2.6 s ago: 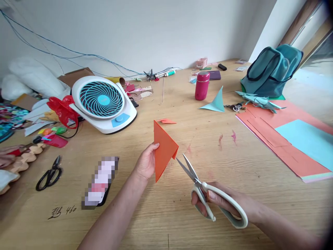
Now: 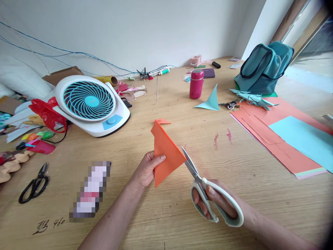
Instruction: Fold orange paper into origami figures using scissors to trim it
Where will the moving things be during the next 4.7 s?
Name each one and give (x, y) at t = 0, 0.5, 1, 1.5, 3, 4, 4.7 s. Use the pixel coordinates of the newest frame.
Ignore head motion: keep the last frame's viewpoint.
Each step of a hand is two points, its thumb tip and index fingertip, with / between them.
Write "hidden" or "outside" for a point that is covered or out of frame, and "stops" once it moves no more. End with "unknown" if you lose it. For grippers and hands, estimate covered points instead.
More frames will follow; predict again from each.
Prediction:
folded orange paper: (167, 153) (166, 153) (169, 156) (170, 157) (172, 161) (175, 170) (176, 171)
left hand: (167, 157)/(168, 155) (166, 157)/(167, 156) (169, 161)/(171, 161) (170, 162)/(172, 162) (173, 166)/(175, 166) (176, 173)/(179, 175) (178, 176)/(182, 174)

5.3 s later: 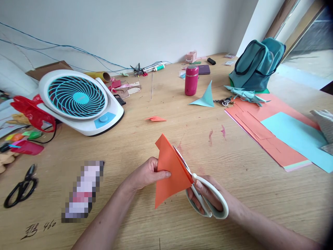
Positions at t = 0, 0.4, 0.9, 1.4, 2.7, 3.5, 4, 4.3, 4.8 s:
folded orange paper: (171, 171) (172, 172) (173, 173) (159, 158) (180, 150) (157, 144) (151, 144) (154, 145) (158, 146)
white-handled scissors: (199, 186) (200, 186) (201, 186) (200, 191) (211, 156) (199, 182) (191, 200) (191, 197) (193, 190)
left hand: (173, 177)/(177, 175) (175, 179)/(179, 177) (176, 180)/(180, 178) (160, 159)/(163, 161) (172, 159)/(178, 161) (151, 144)/(154, 140) (144, 145)/(148, 138) (147, 146)/(151, 139) (159, 148)/(156, 140)
right hand: (193, 181)/(191, 199) (193, 181)/(191, 200) (193, 180)/(192, 199) (195, 191)/(194, 206) (195, 165)/(199, 159) (198, 184)/(189, 191) (192, 200)/(180, 220) (193, 197)/(179, 217) (194, 186)/(181, 206)

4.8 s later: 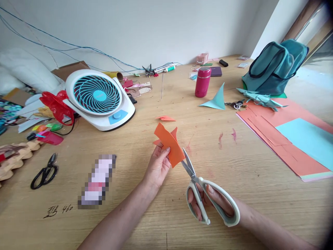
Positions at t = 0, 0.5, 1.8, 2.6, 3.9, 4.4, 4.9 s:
white-handled scissors: (203, 189) (203, 188) (205, 183) (205, 192) (203, 186) (203, 182) (205, 184)
left hand: (170, 146)/(167, 138) (167, 145)/(163, 140) (166, 148)/(167, 145) (166, 149)/(166, 152) (168, 147)/(163, 147) (167, 148)/(163, 148) (174, 149)/(169, 151)
right hand: (205, 185)/(190, 204) (206, 185)/(191, 201) (208, 179)/(192, 198) (209, 188)/(189, 210) (205, 183)/(189, 201) (203, 177)/(188, 193) (205, 177)/(191, 196)

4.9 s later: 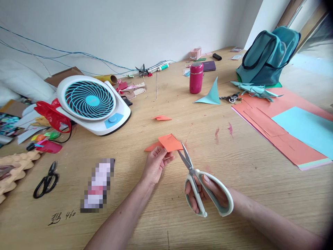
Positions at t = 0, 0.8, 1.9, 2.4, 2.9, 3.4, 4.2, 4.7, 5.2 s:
white-handled scissors: (200, 181) (198, 177) (200, 181) (202, 181) (201, 180) (202, 180) (202, 181) (204, 178) (206, 176)
left hand: (169, 148)/(166, 151) (167, 147)/(159, 156) (168, 149)/(161, 147) (167, 149)/(161, 146) (168, 151)/(163, 148) (169, 152)/(163, 149) (170, 152)/(163, 149) (174, 154)/(167, 151) (172, 154)/(166, 152)
right hand: (200, 174)/(188, 193) (201, 169)/(191, 192) (200, 178)/(188, 195) (201, 178)/(194, 196) (201, 177)/(192, 194) (201, 177)/(193, 195) (200, 178)/(197, 196) (203, 174)/(196, 193) (204, 176)/(198, 188)

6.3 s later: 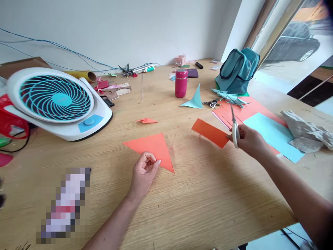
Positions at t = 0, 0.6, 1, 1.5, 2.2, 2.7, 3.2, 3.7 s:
folded orange paper: (154, 149) (159, 152) (162, 155) (165, 161) (166, 155) (171, 161) (171, 152) (174, 158)
white-handled scissors: (235, 129) (220, 116) (228, 115) (217, 126) stops
orange paper strip: (210, 133) (203, 119) (199, 118) stops
left hand: (159, 161)/(153, 164) (160, 163)/(158, 162) (162, 165)/(161, 164) (158, 162)/(162, 165) (163, 166)/(168, 164) (154, 157)/(150, 153) (149, 155)/(148, 154) (151, 159)/(154, 159)
right hand: (223, 136)/(232, 136) (217, 123)/(221, 122) (226, 122)/(231, 124) (216, 127)/(221, 127) (179, 169)/(171, 161) (179, 175)/(185, 177) (191, 157)/(193, 161) (193, 155)/(187, 155)

